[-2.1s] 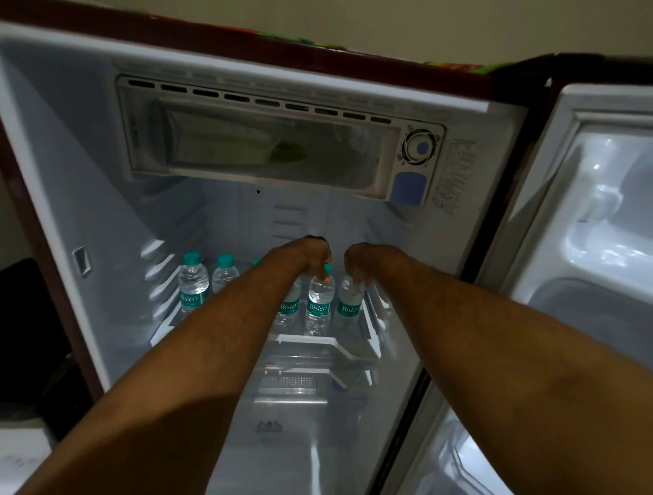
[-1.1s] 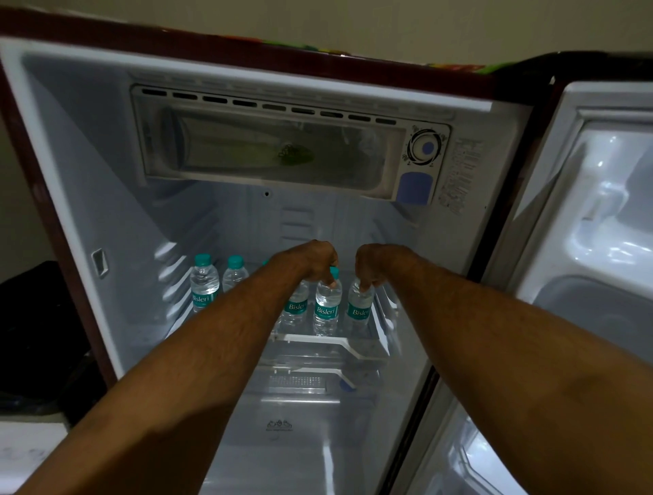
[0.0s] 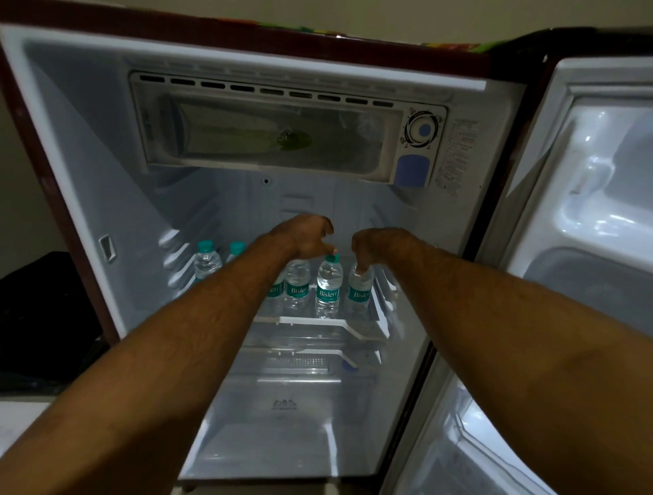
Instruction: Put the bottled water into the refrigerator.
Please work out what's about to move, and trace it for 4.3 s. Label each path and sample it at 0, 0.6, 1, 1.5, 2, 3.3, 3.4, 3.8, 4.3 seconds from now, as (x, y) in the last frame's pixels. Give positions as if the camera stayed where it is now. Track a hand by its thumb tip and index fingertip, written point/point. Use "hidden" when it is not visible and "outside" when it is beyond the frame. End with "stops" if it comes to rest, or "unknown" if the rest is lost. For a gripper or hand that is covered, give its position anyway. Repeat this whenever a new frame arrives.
left hand: (336, 251)/(329, 228) (251, 277)/(241, 247) (176, 438)/(159, 402) outside outside unknown
right hand: (360, 273)/(361, 252) (300, 251)/(307, 226) (253, 381)/(253, 352) outside outside outside outside outside outside

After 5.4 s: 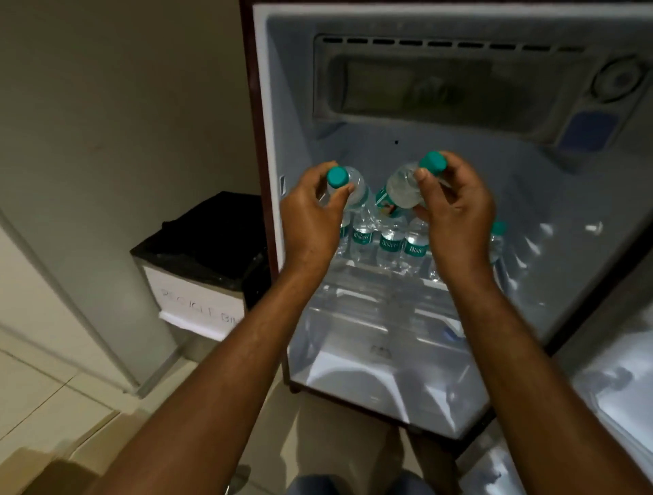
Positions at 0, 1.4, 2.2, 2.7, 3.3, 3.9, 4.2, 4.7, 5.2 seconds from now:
small water bottle with teal cap: (349, 190) (354, 202) (347, 207) (344, 194) stops
small water bottle with teal cap: (405, 187) (373, 203) (365, 202) stops
left hand: (351, 187)/(334, 166) (357, 190)/(348, 183) (348, 194)/(341, 187) (358, 177)/(351, 169) (307, 313)/(299, 288) outside outside outside outside
right hand: (423, 172)/(431, 157) (370, 190)/(374, 188) (367, 195)/(365, 189) (374, 171)/(376, 170) (330, 287)/(330, 273) outside outside outside outside

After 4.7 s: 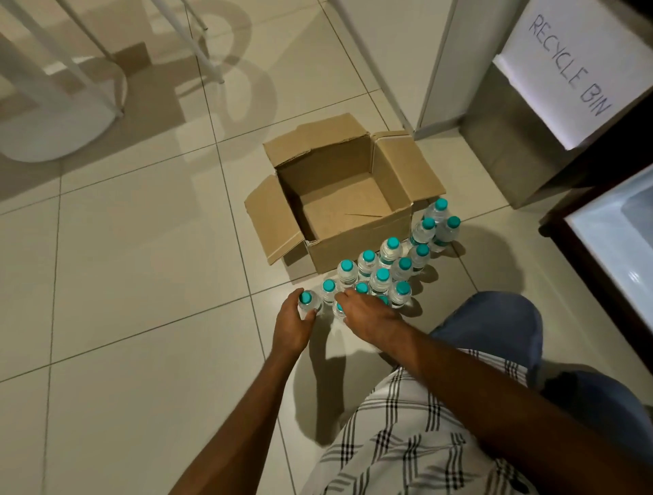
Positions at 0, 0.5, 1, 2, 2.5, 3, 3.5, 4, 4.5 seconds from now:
small water bottle with teal cap: (310, 304) (311, 304) (308, 303) outside outside hidden outside outside outside
small water bottle with teal cap: (344, 310) (345, 315) (340, 308) outside hidden hidden hidden outside outside
left hand: (317, 306)/(302, 289) (311, 299)/(307, 291) (307, 296)/(303, 283) outside unknown
right hand: (353, 322)/(340, 296) (362, 330)/(343, 301) (341, 304)/(341, 280) outside unknown

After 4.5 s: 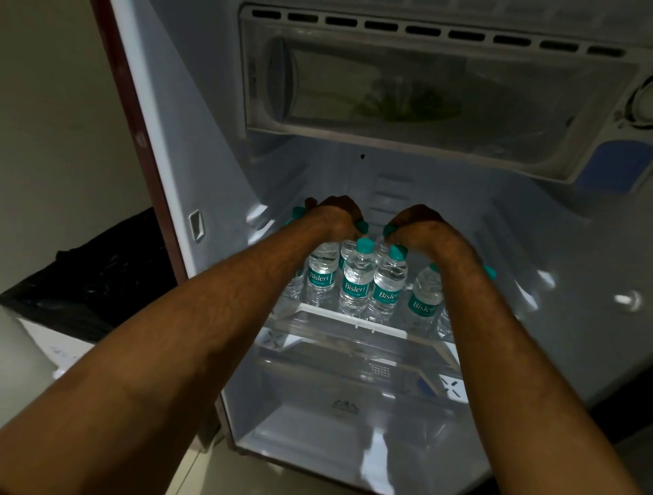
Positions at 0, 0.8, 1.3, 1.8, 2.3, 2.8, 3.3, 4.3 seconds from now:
small water bottle with teal cap: (351, 248) (356, 231) stops
small water bottle with teal cap: (386, 250) (386, 270) (387, 289) hidden hidden hidden hidden hidden
left hand: (362, 233)/(355, 224) (349, 255)/(349, 235) outside outside outside outside outside outside
right hand: (387, 238)/(392, 231) (370, 247)/(371, 237) outside/(240, 473) outside outside outside outside outside

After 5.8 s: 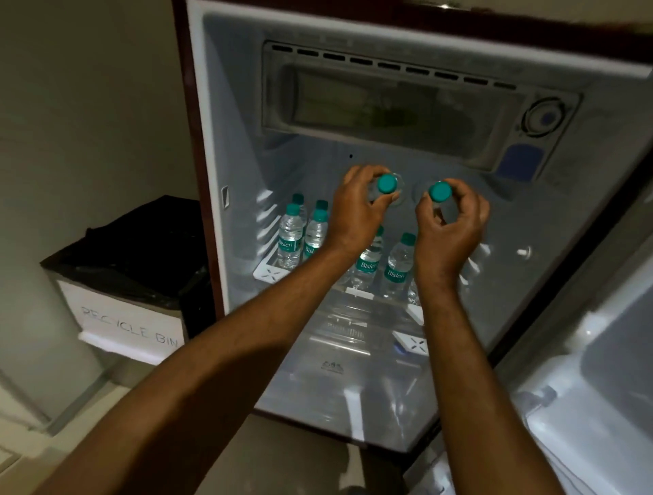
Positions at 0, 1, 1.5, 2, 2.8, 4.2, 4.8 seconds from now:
small water bottle with teal cap: (389, 188) (393, 231) stops
small water bottle with teal cap: (434, 200) (414, 240) (417, 240) stops
left hand: (392, 198)/(383, 177) (399, 222)/(391, 212) unknown
right hand: (429, 198)/(446, 184) (419, 221)/(423, 224) unknown

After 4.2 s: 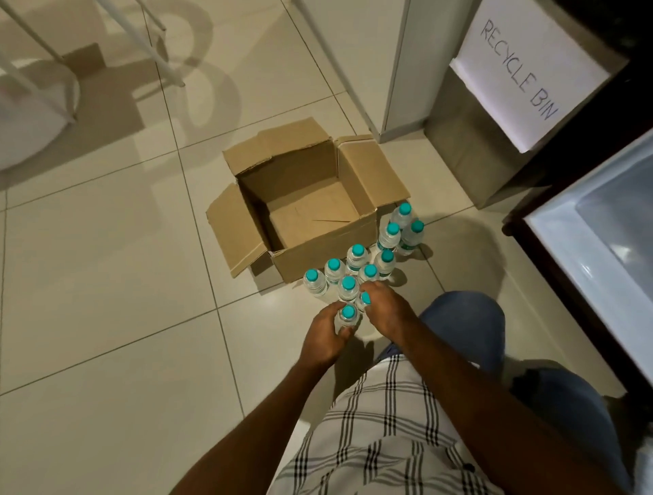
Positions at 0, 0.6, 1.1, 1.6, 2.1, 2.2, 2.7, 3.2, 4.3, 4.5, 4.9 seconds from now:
small water bottle with teal cap: (347, 318) (349, 316) (373, 292) (580, 206) hidden hidden hidden hidden outside outside outside
small water bottle with teal cap: (364, 303) (364, 305) (399, 289) (596, 226) hidden hidden hidden hidden outside outside outside
left hand: (356, 323)/(348, 301) (355, 314)/(351, 304) (377, 287)/(375, 266) (561, 204)/(570, 176) outside unknown
right hand: (367, 312)/(362, 287) (367, 306)/(365, 289) (406, 286)/(406, 268) (595, 220)/(611, 194) unknown

